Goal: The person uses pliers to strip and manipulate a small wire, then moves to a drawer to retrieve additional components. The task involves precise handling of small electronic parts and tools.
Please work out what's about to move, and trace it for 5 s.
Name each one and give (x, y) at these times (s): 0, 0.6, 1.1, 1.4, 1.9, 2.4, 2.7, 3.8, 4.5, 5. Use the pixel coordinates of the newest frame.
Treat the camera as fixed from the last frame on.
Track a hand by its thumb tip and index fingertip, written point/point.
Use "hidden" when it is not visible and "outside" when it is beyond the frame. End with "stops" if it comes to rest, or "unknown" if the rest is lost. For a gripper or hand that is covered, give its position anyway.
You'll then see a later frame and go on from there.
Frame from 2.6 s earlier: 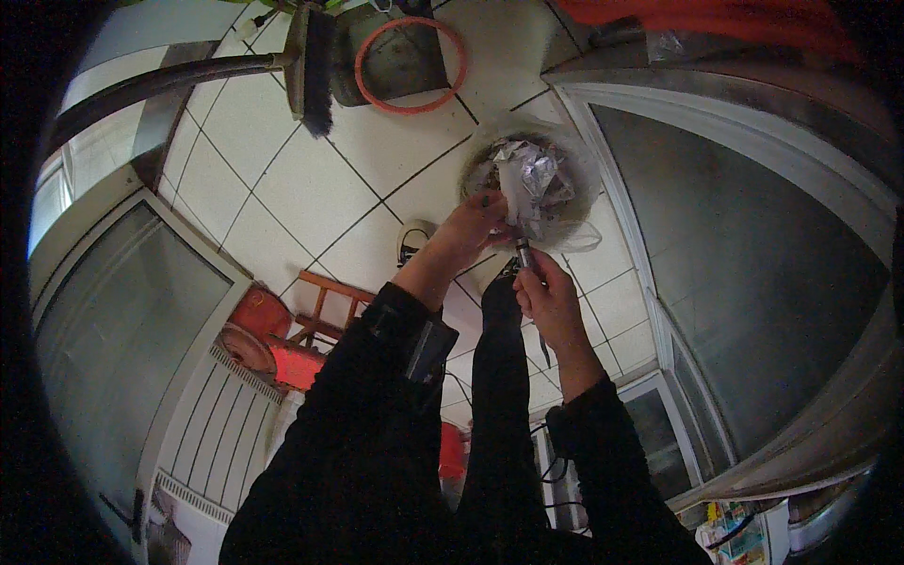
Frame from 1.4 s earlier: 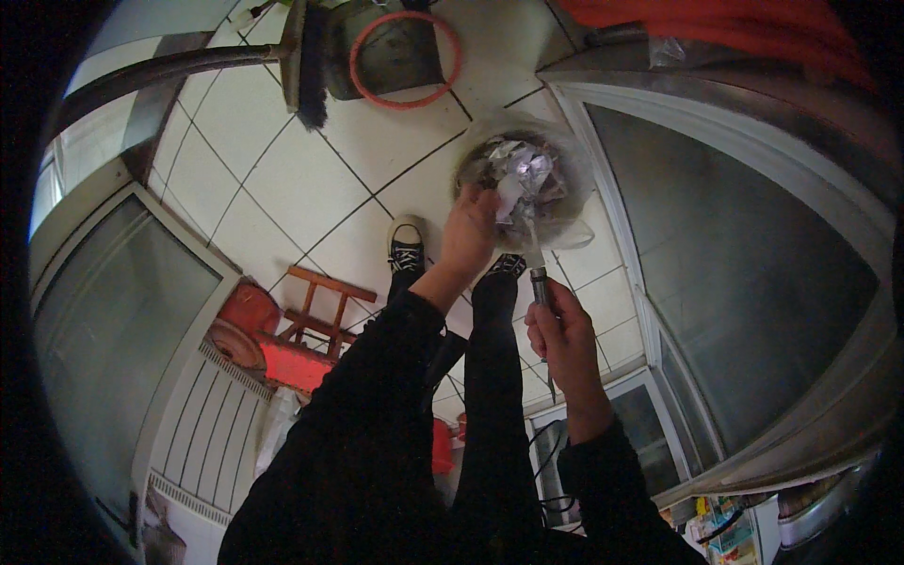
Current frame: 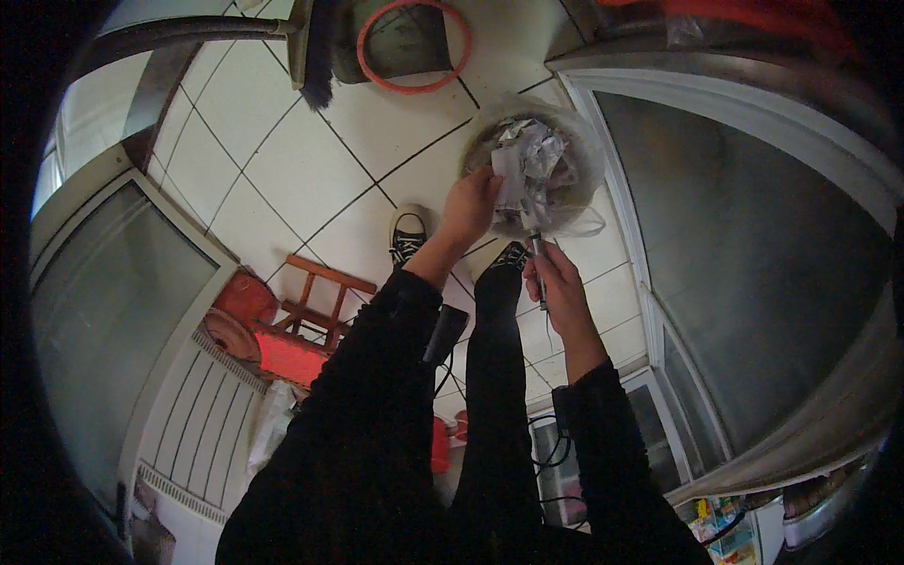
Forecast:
white tissue: (506, 169) (505, 176) (505, 183) (480, 179) (493, 167) (492, 162) (494, 160) (519, 191) (519, 191) hidden
dark cylindrical metal tool: (538, 254) (527, 245) (526, 246) (557, 288) (559, 271) (527, 220) (521, 220) (622, 313) hidden hidden
small pointed metal pliers: (547, 322) (541, 318) (551, 333) (557, 342) (567, 357) hidden hidden (564, 414) hidden hidden
left hand: (500, 179)/(493, 181) (503, 192)/(510, 184) (504, 199)/(512, 192) (474, 193)/(475, 184) (483, 183)/(483, 171) (483, 178)/(483, 163) (488, 178)/(483, 165) (511, 309)/(528, 293) outside unknown
right hand: (538, 253)/(524, 248) (529, 251)/(516, 250) (530, 267)/(531, 248) (552, 298)/(551, 284) (551, 283)/(547, 269) (508, 222)/(522, 213) (507, 217)/(518, 210) (572, 326)/(590, 310) unknown

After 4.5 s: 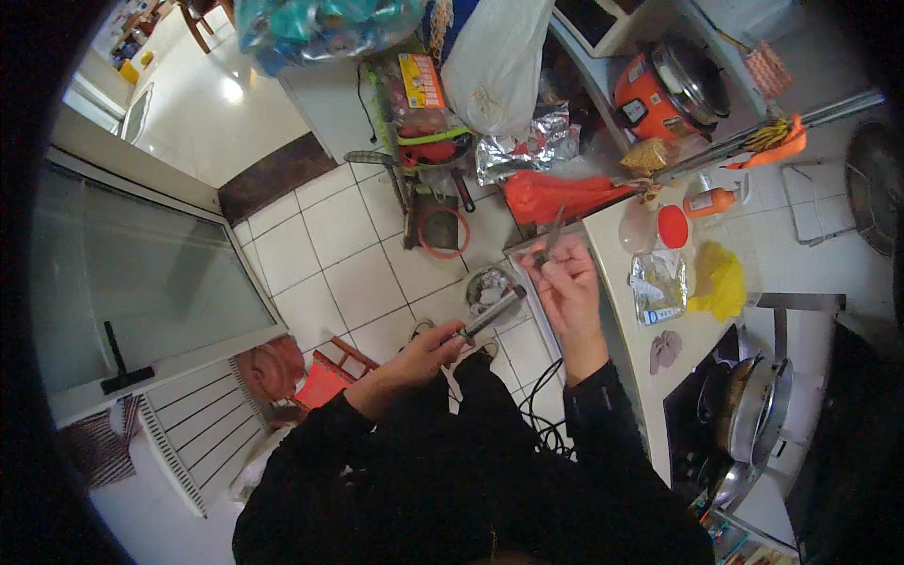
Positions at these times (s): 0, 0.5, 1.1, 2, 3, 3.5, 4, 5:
dark cylindrical metal tool: (490, 315) (481, 333) (515, 370) (554, 377) (552, 328) (569, 338) (593, 358) (580, 348)
small pointed metal pliers: (549, 243) (526, 283) (533, 339) hidden (594, 315) (624, 330) (666, 363) (634, 339)
left hand: (462, 340)/(471, 346) (443, 356)/(455, 357) (498, 380)/(510, 381) (583, 362)/(593, 362) (584, 342)/(586, 310) (593, 357)/(599, 312) (595, 378)/(609, 360) (587, 363)/(596, 358)
right hand: (544, 269)/(555, 253) (525, 334)/(536, 311) (545, 387)/(565, 364) (592, 385)/(615, 361) (594, 323)/(596, 317) (634, 337)/(642, 331) (657, 370)/(667, 365) (619, 356)/(627, 348)

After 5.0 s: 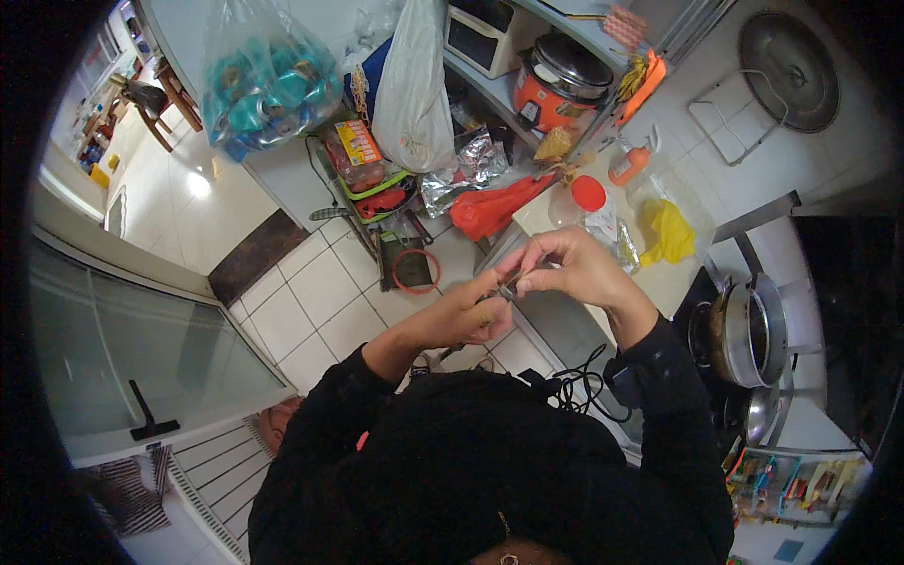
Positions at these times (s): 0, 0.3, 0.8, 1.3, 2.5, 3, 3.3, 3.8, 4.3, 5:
dark cylindrical metal tool: (497, 295) (477, 307) (481, 287) (472, 280) (475, 264) (473, 266) (478, 266) (470, 266) (475, 265) (479, 268)
small pointed metal pliers: (528, 270) (518, 253) (503, 229) (505, 223) (503, 222) (501, 215) (506, 219) (495, 218) (503, 222) hidden
left hand: (506, 305)/(516, 302) (496, 281)/(507, 290) (485, 269)/(498, 295) (484, 279)/(482, 298) (477, 277)/(493, 240) (467, 272)/(493, 238) (472, 278)/(497, 246) (461, 268)/(496, 251) (470, 274)/(497, 247) (477, 283)/(480, 253)
right hand: (521, 286)/(526, 279) (505, 272)/(505, 268) (494, 263)/(468, 249) (487, 259)/(467, 248) (509, 208)/(507, 217) (507, 216)/(496, 211) (511, 214)/(504, 223) (525, 209)/(511, 206) (492, 245)/(485, 234) (505, 234)/(503, 222)

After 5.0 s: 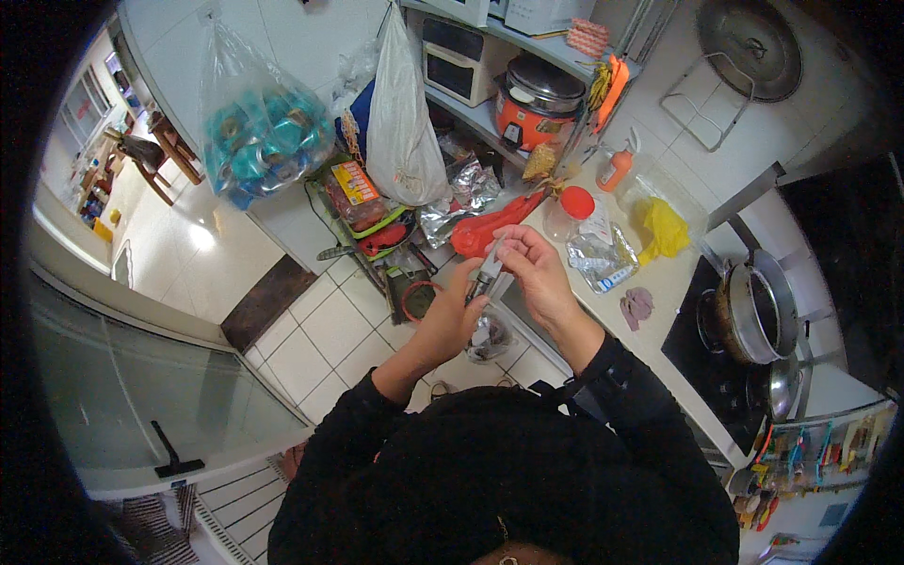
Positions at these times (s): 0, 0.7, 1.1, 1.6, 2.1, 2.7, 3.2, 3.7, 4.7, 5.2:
dark cylindrical metal tool: (480, 282) (477, 280) (475, 280) (437, 283) (452, 252) (446, 289) (583, 266) (612, 259) hidden hidden
small green and black component: hidden hidden hidden hidden hidden hidden hidden hidden (199, 313) (143, 287)
left hand: (480, 297)/(480, 269) (476, 302)/(470, 271) (474, 302)/(471, 272) (431, 260)/(448, 252) (442, 249)/(455, 235) (445, 309)/(447, 291) (567, 276)/(573, 261) (602, 274)/(603, 270) (195, 310)/(196, 311) (138, 287)/(140, 283)
right hand: (499, 248)/(497, 237) (500, 237)/(496, 241) (492, 241)/(488, 245) (513, 239)/(501, 245) (454, 284)/(460, 277) (638, 313)/(638, 317) (627, 333)/(629, 334) (632, 320)/(629, 311) (227, 274)/(234, 288) (149, 255)/(153, 262)

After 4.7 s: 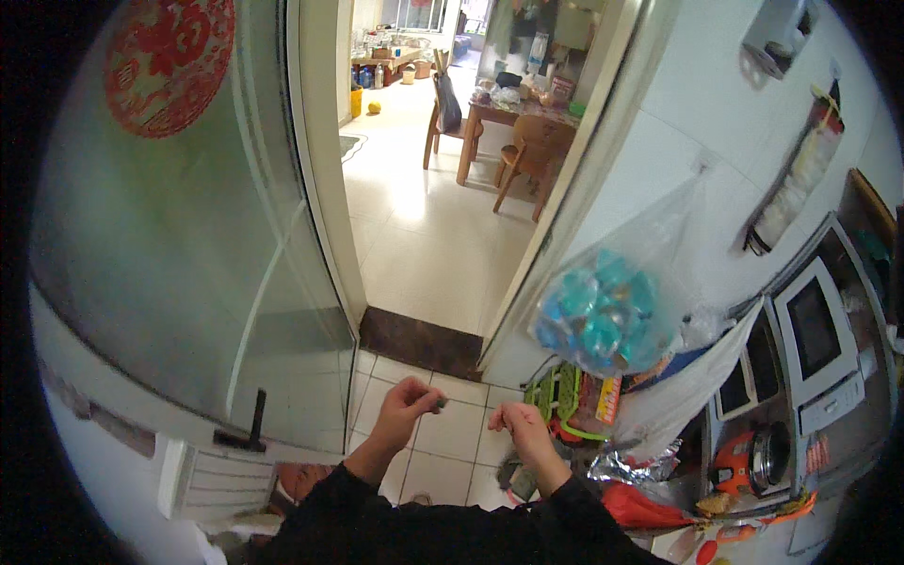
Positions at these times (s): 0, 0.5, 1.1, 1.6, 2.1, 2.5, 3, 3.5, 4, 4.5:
small green and black component: (438, 404) (378, 256) (423, 137) (423, 107) (415, 78) (401, 70) (382, 57) (397, 53) (402, 50) (408, 50)
left hand: (438, 398)/(436, 397) (374, 248)/(378, 245) (414, 133)/(417, 135) (416, 106)/(417, 105) (408, 81)/(413, 81) (397, 73)/(402, 74) (381, 57)/(382, 59) (395, 54)/(395, 55) (400, 49)/(401, 50) (408, 49)/(409, 49)
right hand: (499, 408)/(488, 420) (415, 244)/(413, 254) (447, 145)/(446, 150) (449, 109)/(448, 109) (416, 76)/(416, 75) (399, 68)/(399, 67) (383, 56)/(383, 55) (397, 52)/(397, 52) (410, 47)/(410, 48) (435, 50)/(435, 52)

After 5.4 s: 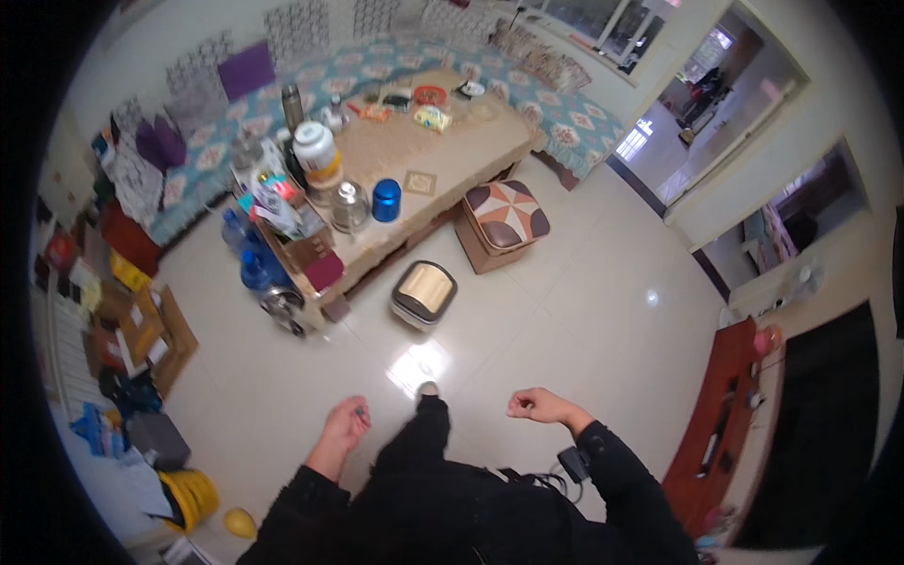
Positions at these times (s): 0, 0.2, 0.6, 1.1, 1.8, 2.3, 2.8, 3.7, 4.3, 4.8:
small green and black component: (360, 411) (394, 359) hidden hidden hidden (496, 293) hidden hidden hidden hidden
brown patchwork cube stool: (501, 222) (501, 222) (501, 222) (511, 220) (538, 233) hidden hidden hidden hidden hidden
wooden drawer: hidden hidden hidden hidden hidden (412, 231) (423, 246) (463, 236) stops
left hand: (360, 400)/(363, 400) (391, 348)/(395, 349) (405, 330)/(407, 332) (468, 311)/(470, 313) (486, 302)/(487, 300) (497, 291)/(494, 289) (523, 291)/(520, 292) (512, 289)/(508, 289) stops
right hand: (511, 417)/(517, 414) (523, 340)/(524, 338) (492, 238)/(492, 234) (470, 227)/(472, 227) (490, 242)/(484, 241) (439, 214)/(428, 221) (460, 249)/(457, 247) (469, 218)/(458, 216) (464, 205)/(454, 206) (464, 200)/(455, 205)

